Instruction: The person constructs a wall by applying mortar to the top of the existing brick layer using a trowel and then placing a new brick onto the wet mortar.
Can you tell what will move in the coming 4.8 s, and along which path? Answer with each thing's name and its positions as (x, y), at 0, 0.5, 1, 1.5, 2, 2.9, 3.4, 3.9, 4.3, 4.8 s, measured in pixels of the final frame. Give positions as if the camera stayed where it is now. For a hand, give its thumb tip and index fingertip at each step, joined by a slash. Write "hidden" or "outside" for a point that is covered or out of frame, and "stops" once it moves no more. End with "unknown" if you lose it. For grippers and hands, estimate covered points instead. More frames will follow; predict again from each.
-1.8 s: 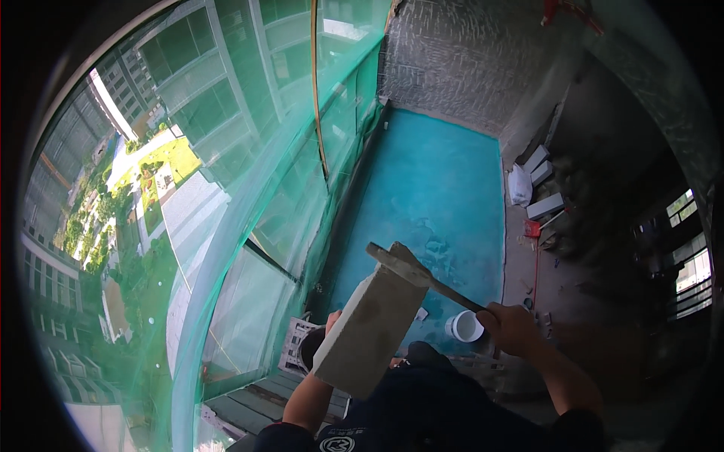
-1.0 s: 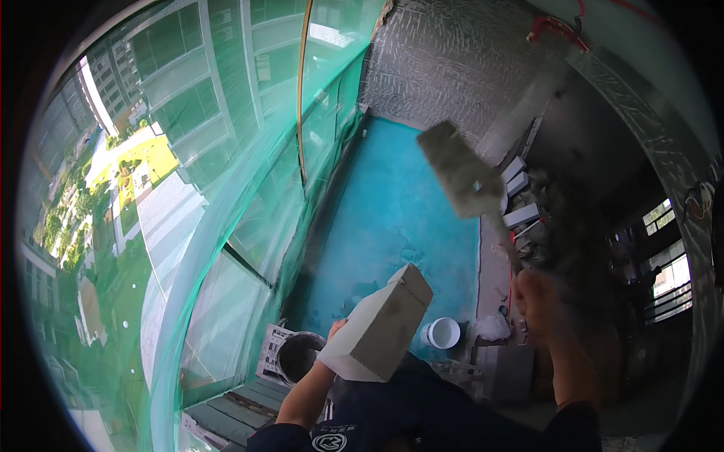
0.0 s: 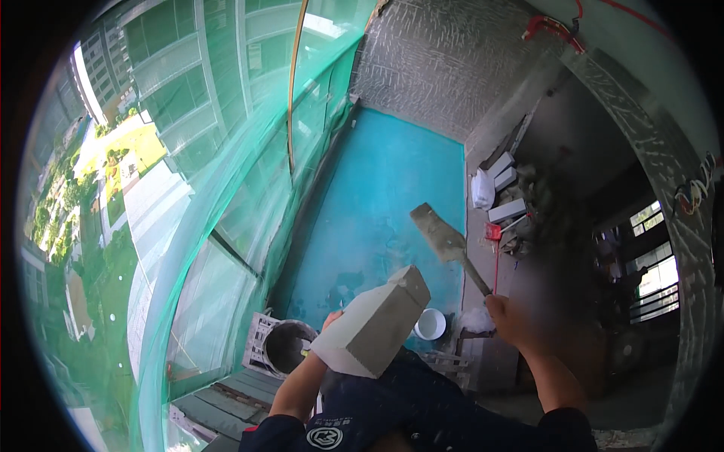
grey concrete block: (372, 323) (366, 315) (367, 307) (361, 300) (359, 299) (322, 336) (337, 341) (321, 315) (337, 319) (348, 315)
metal brick trowel: (458, 254) (433, 279) (431, 278) (421, 267) (451, 228) (323, 260) (343, 266) (421, 269) (379, 298) (391, 286)
left hand: (344, 313)/(366, 307) (341, 304)/(363, 299) (343, 300)/(365, 297) (339, 296)/(363, 292) (323, 288)/(332, 260) (302, 315)/(311, 319) (314, 309)/(319, 321) (295, 296)/(317, 299) (315, 304)/(329, 288) (330, 294)/(337, 276)
right hand: (496, 301)/(500, 315) (470, 312)/(477, 321) (461, 312)/(471, 320) (459, 294)/(466, 303) (468, 279)/(469, 299) (353, 313)/(333, 318) (362, 310)/(338, 321) (439, 317)/(436, 328) (422, 320)/(429, 331) (423, 309)/(431, 312)

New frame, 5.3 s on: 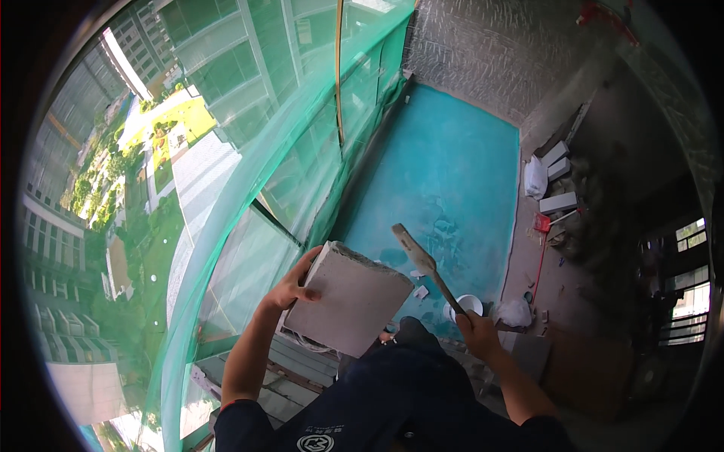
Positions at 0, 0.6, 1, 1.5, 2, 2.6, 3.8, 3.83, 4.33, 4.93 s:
grey concrete block: (347, 299) (323, 313) (329, 350) (277, 335) (204, 329) (191, 392) (203, 395) (204, 396) (177, 416) outside
metal brick trowel: (432, 271) (437, 291) (315, 303) (250, 285) (211, 266) (378, 299) (387, 322) (388, 323) (374, 315) (377, 294)
left hand: (317, 301)/(325, 249) (310, 328)/(300, 273) (319, 374)/(304, 305) (261, 384)/(222, 316) (176, 345)/(188, 349) (192, 394)/(181, 407) (204, 398)/(195, 411) (204, 398)/(196, 411) (182, 420)/(165, 433) outside
right hand: (461, 315)/(462, 323) (453, 324)/(459, 336) (366, 296)/(358, 323) (319, 291)/(300, 314) (245, 310)/(234, 305) (388, 320)/(397, 327) (399, 335)/(407, 348) (400, 335)/(408, 349) (390, 324)/(399, 336) (387, 294)/(403, 300)

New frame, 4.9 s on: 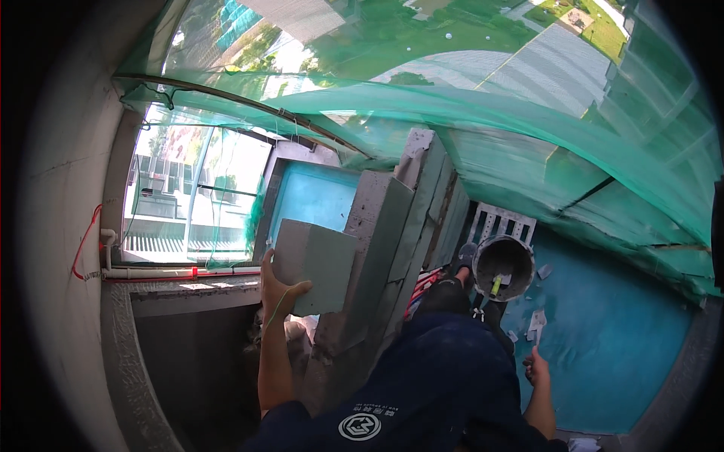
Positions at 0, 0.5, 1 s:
metal brick trowel: (536, 332) (551, 329) (510, 298)
left hand: (308, 284)/(271, 249) (318, 294)/(279, 257) (445, 305)/(438, 292)
right hand: (536, 344)/(527, 357) (548, 343)/(544, 356) (500, 330)/(499, 338)

